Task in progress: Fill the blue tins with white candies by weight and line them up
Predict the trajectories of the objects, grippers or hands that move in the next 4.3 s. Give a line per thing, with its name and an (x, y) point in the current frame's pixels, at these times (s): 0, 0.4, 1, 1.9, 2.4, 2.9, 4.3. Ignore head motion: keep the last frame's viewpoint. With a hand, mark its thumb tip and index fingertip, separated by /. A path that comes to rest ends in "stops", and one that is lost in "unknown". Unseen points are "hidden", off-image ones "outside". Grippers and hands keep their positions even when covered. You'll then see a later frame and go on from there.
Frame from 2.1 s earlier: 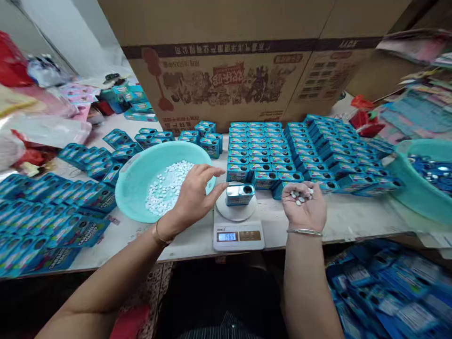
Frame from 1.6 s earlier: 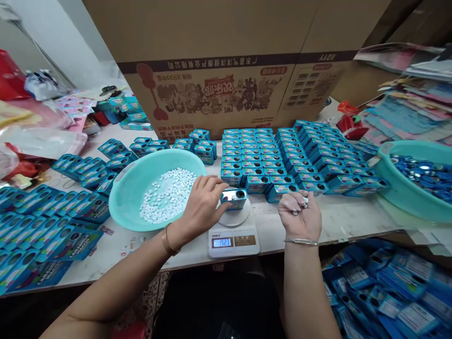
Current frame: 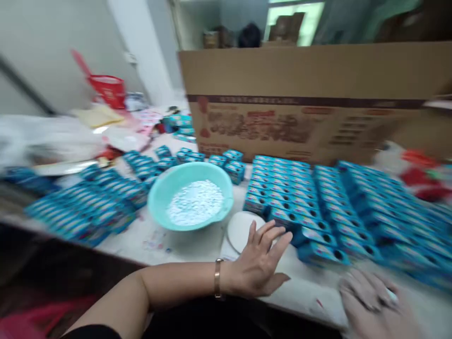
blue candy tin: hidden (107, 222) (117, 223) (253, 223) (250, 221) (258, 220) (251, 221)
handful of white candies: (344, 271) (318, 255) (282, 233) (331, 269) (311, 238) (288, 212) (317, 234)
left hand: (288, 276)/(290, 233) (133, 221)/(108, 203) (114, 229)/(110, 215) (253, 226)/(251, 187) (259, 230)/(257, 199) (268, 233)/(267, 208) (258, 233)/(258, 204)

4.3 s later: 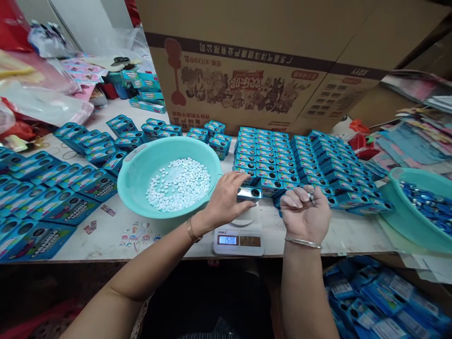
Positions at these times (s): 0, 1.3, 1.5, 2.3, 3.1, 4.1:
handful of white candies: (309, 197) (274, 183) (290, 185) (284, 200) (352, 210) hidden
left hand: (255, 205)/(253, 178) (256, 199)/(256, 184) (256, 202)/(256, 181) (247, 203)/(248, 180) (267, 213)/(274, 201) (268, 193)/(266, 196)
right hand: (312, 183)/(312, 193) (281, 167)/(273, 179) (297, 168)/(292, 182) (270, 192)/(264, 194) (335, 195)/(320, 189) (329, 232)/(311, 228)

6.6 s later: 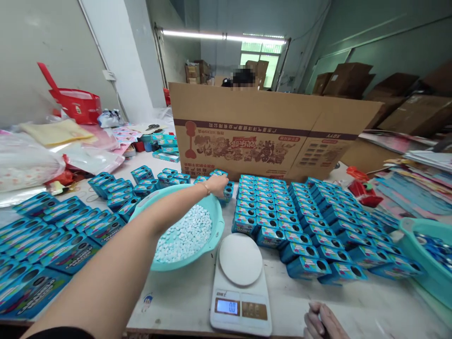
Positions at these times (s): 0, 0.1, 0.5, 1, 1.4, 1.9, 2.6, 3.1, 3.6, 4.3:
blue candy tin: hidden (227, 180) (249, 244) (248, 248) (246, 245) (246, 245) (246, 245) (246, 245) (246, 245) (238, 229)
blue candy tin: hidden (222, 186) (240, 258) (240, 259) (199, 289) (188, 289) (187, 287) stops
handful of white candies: hidden hidden hidden hidden (311, 302) (285, 255) hidden hidden hidden hidden
left hand: (222, 195)/(226, 185) (224, 192)/(226, 179) (238, 266)/(243, 243) (228, 265)/(253, 245) (193, 299)/(202, 260) (179, 297)/(191, 271) (181, 294)/(185, 268) (179, 296)/(180, 270) (238, 262)/(241, 232) (243, 242)/(245, 219)

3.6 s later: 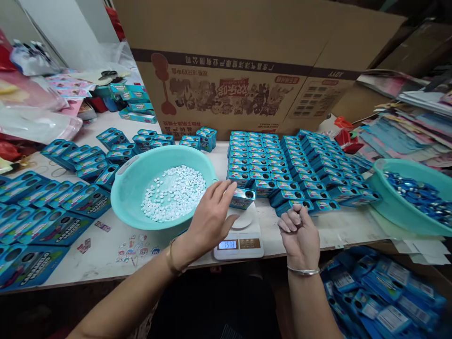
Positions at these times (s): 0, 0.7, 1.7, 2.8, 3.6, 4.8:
blue candy tin: (242, 199) (235, 183) (158, 181) (243, 199) (239, 201) (219, 144)
left hand: (235, 212)/(237, 186) (240, 195)/(241, 173) (153, 189)/(163, 180) (244, 205)/(247, 193) (233, 202)/(235, 165) (219, 147)/(221, 142)
right hand: (302, 202)/(296, 209) (305, 213)/(301, 217) (296, 210)/(295, 215) (322, 229)/(320, 233) (309, 225)/(311, 228) unknown

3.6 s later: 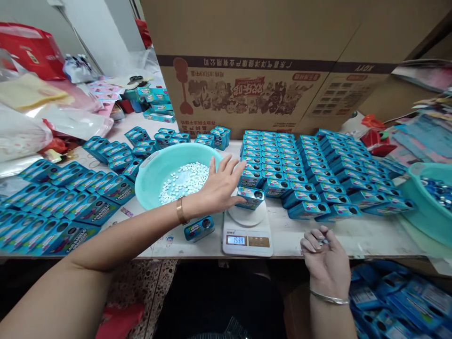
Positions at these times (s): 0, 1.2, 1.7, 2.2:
blue candy tin: (249, 198) (232, 143) stops
blue candy tin: hidden hidden (221, 138) (230, 102)
left hand: (243, 198)/(247, 162) (232, 146)/(234, 140) (216, 142)/(227, 132) (227, 118)/(230, 99)

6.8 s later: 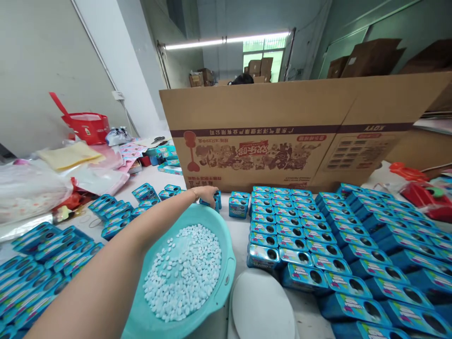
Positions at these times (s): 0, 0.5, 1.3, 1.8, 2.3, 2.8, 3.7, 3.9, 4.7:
blue candy tin: (215, 199) (241, 183) (270, 303) (264, 300) (264, 300) (264, 300) (264, 300) (274, 308) (239, 210)
blue candy tin: (208, 202) (227, 198) outside outside outside outside outside stops
handful of white candies: hidden hidden hidden hidden hidden (318, 311) outside outside hidden
left hand: (214, 212)/(218, 196) (230, 201)/(237, 178) outside/(287, 290) outside/(131, 306) outside outside/(144, 328) outside/(259, 286) (268, 312)/(274, 295) (242, 219)/(240, 200)

